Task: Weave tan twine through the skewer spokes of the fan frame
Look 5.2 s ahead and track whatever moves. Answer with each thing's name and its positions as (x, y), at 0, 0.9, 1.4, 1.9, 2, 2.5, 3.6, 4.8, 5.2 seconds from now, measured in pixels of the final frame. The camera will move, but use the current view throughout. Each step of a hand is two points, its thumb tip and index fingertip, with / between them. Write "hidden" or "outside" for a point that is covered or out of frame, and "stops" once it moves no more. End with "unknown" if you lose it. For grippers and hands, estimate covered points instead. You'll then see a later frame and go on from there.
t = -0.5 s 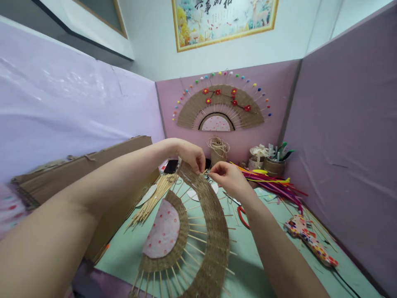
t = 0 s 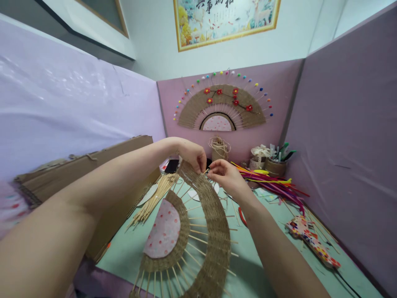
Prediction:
floral patterned hot glue gun: (310, 239) (310, 239) (310, 239) (310, 239) (310, 239) (310, 239) (310, 239) (307, 231) (305, 229)
left hand: (198, 174)/(204, 176) (201, 174)/(202, 176) (201, 172)/(202, 175) (203, 174)/(202, 176) (204, 174)/(202, 176) (204, 174)/(204, 177) (207, 179)/(208, 181) (205, 175)/(204, 178) (202, 173)/(200, 176)
right hand: (208, 174)/(211, 168) (208, 175)/(210, 167) (209, 175)/(210, 166) (211, 174)/(212, 165) (211, 174)/(212, 165) (210, 178)/(211, 168) (219, 184)/(219, 180) (309, 238)/(322, 235) (304, 231)/(319, 229)

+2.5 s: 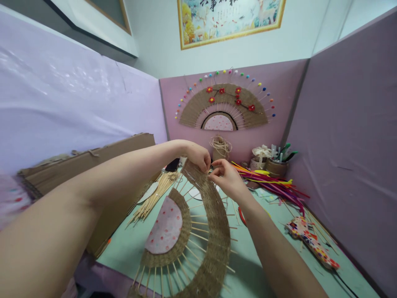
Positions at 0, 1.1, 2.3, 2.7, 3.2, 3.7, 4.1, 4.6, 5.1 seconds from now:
floral patterned hot glue gun: (308, 240) (308, 240) (307, 232) (305, 229) (305, 231) (317, 216) (294, 211) (249, 179) (230, 174)
right hand: (211, 176)/(212, 167) (220, 183)/(220, 179) (309, 238)/(321, 236) (304, 232)/(319, 230) (301, 238)/(314, 240) (319, 227)/(312, 225) (286, 218)/(294, 231) (234, 186)/(233, 185) (218, 182)/(219, 181)

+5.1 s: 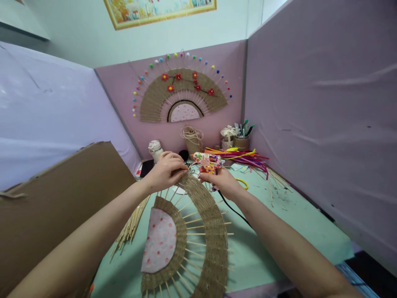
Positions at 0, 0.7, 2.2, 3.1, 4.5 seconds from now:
twine-woven skewer fan frame: (185, 238) (185, 236) (182, 237) (183, 237) (175, 243)
floral patterned hot glue gun: (210, 162) (210, 161) (215, 159) (229, 159) (196, 176)
left hand: (186, 171)/(187, 172) (159, 158)/(176, 157) (167, 170)/(182, 164) (168, 176)/(177, 167) (175, 182)/(179, 175)
right hand: (200, 174)/(200, 172) (199, 173)/(201, 171) (206, 168)/(207, 165) (221, 165)/(223, 160) (201, 184)/(212, 194)

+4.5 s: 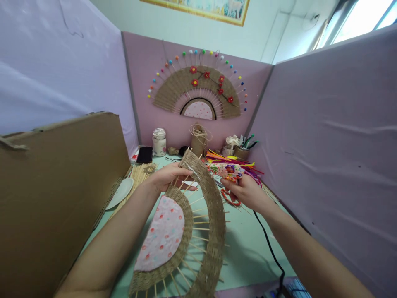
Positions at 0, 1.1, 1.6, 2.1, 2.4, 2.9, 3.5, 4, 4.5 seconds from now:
floral patterned hot glue gun: (228, 172) (227, 172) (227, 172) (260, 195) (272, 203) (279, 210) stops
short wooden skewer piece: hidden hidden hidden hidden hidden (220, 200) (213, 164) (196, 169) (196, 170)
left hand: (194, 174)/(197, 168) (194, 174)/(197, 169) (195, 174)/(197, 169) (191, 174)/(195, 169) (185, 176)/(189, 170) (182, 178)/(185, 174) stops

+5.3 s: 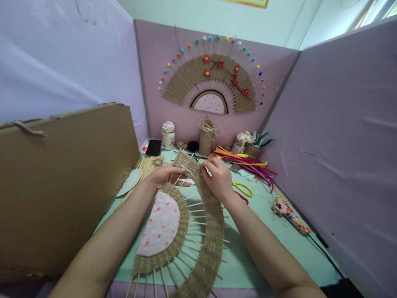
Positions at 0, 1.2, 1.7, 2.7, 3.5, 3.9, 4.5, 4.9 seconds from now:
short wooden skewer piece: (203, 167) (234, 181) (222, 193) (232, 177) (206, 176) (206, 176) (207, 176) (206, 172)
right hand: (204, 167)/(201, 167) (236, 181)/(234, 182) (228, 189)/(227, 188) (234, 179)/(230, 174) (209, 178)/(202, 173) stops

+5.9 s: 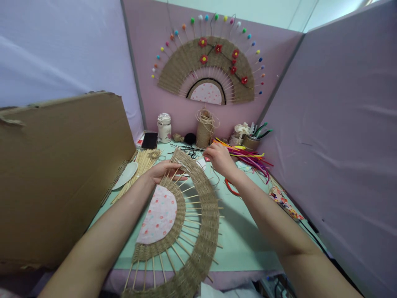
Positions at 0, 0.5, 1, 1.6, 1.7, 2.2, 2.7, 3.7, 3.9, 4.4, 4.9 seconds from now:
short wooden skewer piece: (202, 150) (202, 150) (202, 150) (201, 150) (201, 150) (202, 149) (202, 150) (234, 161) (242, 162) hidden hidden
left hand: (183, 166)/(187, 163) (182, 166)/(187, 163) (182, 166)/(186, 163) (182, 166)/(186, 163) (182, 166)/(187, 162) (182, 166)/(187, 162) (183, 166)/(187, 163) (175, 164)/(178, 162) (172, 160)/(180, 158) stops
right hand: (205, 154)/(203, 157) (206, 153)/(204, 157) (206, 151)/(204, 154) (206, 154)/(204, 157) (205, 153)/(203, 157) (206, 152)/(204, 153) (207, 153)/(203, 155) (239, 162)/(235, 160) (246, 168)/(243, 165) (258, 173)/(253, 169) unknown

